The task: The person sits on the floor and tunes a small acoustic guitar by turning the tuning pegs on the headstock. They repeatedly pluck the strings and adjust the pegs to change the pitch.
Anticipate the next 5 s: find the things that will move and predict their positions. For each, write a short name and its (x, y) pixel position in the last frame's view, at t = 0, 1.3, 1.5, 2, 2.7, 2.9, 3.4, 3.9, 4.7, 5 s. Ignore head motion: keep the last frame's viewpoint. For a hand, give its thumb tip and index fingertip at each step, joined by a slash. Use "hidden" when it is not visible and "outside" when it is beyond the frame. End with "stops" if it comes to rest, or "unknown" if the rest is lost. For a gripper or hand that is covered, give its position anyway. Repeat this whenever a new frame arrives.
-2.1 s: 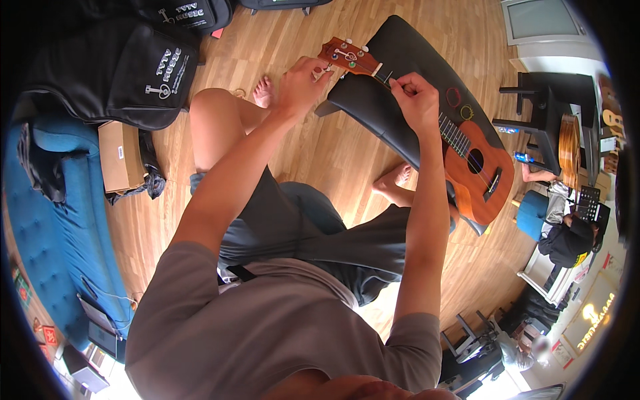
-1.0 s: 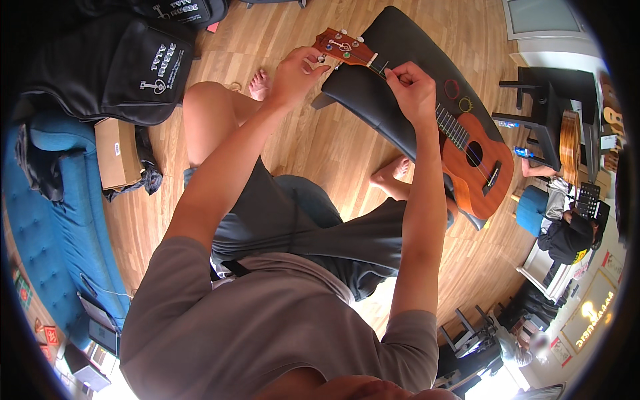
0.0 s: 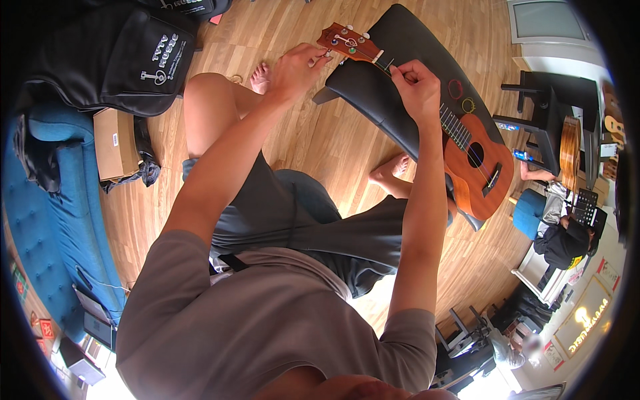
left hand: (327, 58)/(324, 53) (327, 58)/(325, 52) (326, 58)/(323, 52) (324, 51)/(324, 55) (325, 52)/(324, 53) (326, 57)/(325, 49) (322, 56)/(322, 51) (314, 49)/(322, 50) (324, 50)/(325, 53) (327, 57)/(324, 47)

